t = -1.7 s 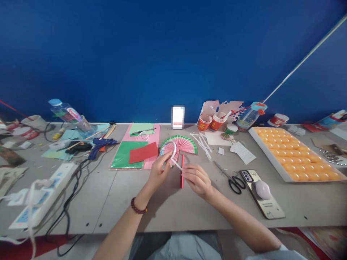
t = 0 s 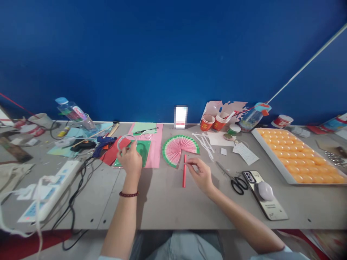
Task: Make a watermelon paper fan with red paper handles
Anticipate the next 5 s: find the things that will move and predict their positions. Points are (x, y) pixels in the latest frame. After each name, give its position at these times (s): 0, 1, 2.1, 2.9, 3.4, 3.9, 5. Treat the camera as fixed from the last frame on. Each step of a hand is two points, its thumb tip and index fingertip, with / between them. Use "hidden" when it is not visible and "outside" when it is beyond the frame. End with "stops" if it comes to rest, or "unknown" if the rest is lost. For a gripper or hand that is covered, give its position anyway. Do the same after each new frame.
white tape roll: (126, 144) (132, 149) stops
folded red paper handle: (184, 172) (184, 172) (195, 187) (185, 168) stops
strip of white double-sided tape: hidden (191, 161) (195, 163) (186, 166) stops
left hand: (135, 150)/(137, 142) (186, 174)/(187, 172) (194, 183)/(190, 176) (185, 165)/(180, 159) stops
right hand: (190, 165)/(187, 164) (196, 155)/(197, 153) (194, 160)/(194, 155) (186, 167)/(188, 165) stops

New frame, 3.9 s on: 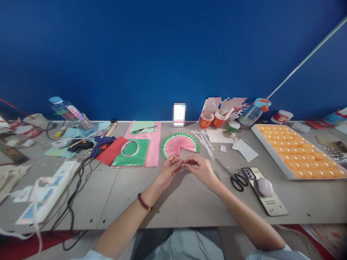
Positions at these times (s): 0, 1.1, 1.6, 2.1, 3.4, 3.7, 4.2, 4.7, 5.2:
left hand: (182, 162)/(180, 156) (183, 163)/(180, 156) (182, 162)/(180, 156) (185, 165)/(181, 156) (181, 161)/(176, 155) (181, 161)/(176, 155) (186, 166)/(186, 162) stops

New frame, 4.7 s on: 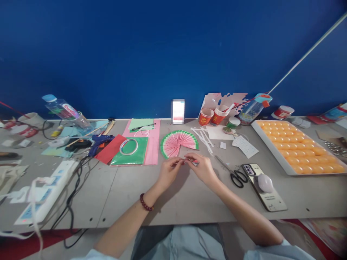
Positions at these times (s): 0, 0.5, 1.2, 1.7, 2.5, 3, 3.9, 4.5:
folded red paper handle: (183, 162) (184, 161) (185, 162) (183, 161) (185, 164) (189, 172) (184, 178) (186, 161)
strip of white double-sided tape: (184, 160) (184, 159) (185, 160) (183, 160) (182, 161) (181, 163) (179, 166) (190, 152)
left hand: (183, 161)/(186, 162) (182, 159)/(184, 161) (181, 158)/(181, 161) (183, 160)/(182, 164) (179, 156)/(178, 167) (179, 156)/(179, 162) (175, 154)/(179, 160) (186, 163)/(185, 165)
right hand: (188, 161)/(184, 158) (188, 159)/(184, 158) (187, 161)/(185, 162) (185, 161)/(183, 163) (185, 164)/(182, 168) (182, 165)/(181, 173) (182, 168)/(180, 174) (189, 154)/(192, 150)

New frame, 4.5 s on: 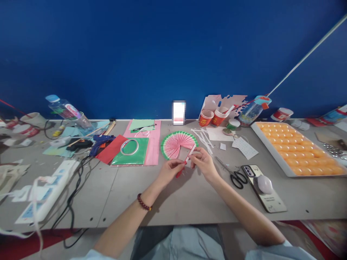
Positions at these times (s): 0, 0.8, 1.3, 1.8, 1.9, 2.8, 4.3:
strip of white double-sided tape: (190, 153) (187, 152) (183, 152) (184, 153) (183, 153) (188, 151) hidden
right hand: (189, 155)/(193, 151) (187, 161)/(182, 159) (188, 162)/(182, 160) (189, 161)/(184, 159) (189, 161)/(183, 159) (192, 158)/(187, 158) (188, 160)/(183, 161)

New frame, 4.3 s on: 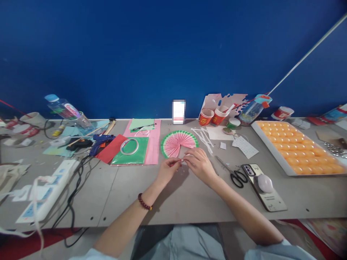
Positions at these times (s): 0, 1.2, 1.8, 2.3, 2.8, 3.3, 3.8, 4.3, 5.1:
folded red paper handle: (182, 160) (185, 156) (185, 158) (184, 156) (188, 156) (197, 156) (195, 165) (201, 163) (198, 160)
strip of white double-sided tape: hidden (185, 150) (213, 142) hidden hidden hidden hidden hidden hidden
left hand: (183, 162)/(183, 162) (187, 164)/(188, 161) (184, 161)/(184, 158) (181, 159)/(183, 156) (185, 162)/(183, 161) (178, 162)/(177, 160) (181, 166)/(181, 169) (185, 166)/(185, 158) (193, 173)/(191, 164)
right hand: (188, 159)/(183, 160) (190, 161)/(185, 162) (220, 139)/(219, 140) (203, 143)/(201, 143) (190, 154)/(192, 155) (197, 148)/(199, 149) (190, 157)/(191, 154) (196, 157)/(195, 154) (199, 159)/(195, 159)

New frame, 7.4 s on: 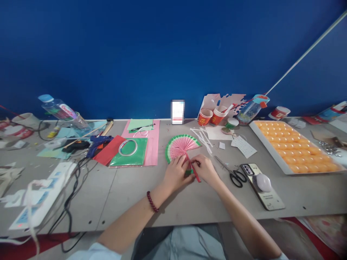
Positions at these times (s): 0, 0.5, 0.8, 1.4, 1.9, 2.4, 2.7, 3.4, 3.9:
left hand: (194, 175)/(191, 162) (177, 166)/(182, 161) (175, 161)/(177, 161) (176, 160)/(177, 160) (177, 158)/(179, 160) (174, 160)/(177, 160) (171, 158)/(174, 160) (171, 156)/(173, 158) (173, 156)/(174, 158)
right hand: (196, 163)/(190, 164) (196, 160)/(189, 158) (188, 155)/(183, 156) (183, 155)/(182, 156) (183, 155)/(182, 156) (183, 154)/(184, 157) (184, 154)/(184, 156) (188, 152)/(187, 155) (184, 154)/(184, 155)

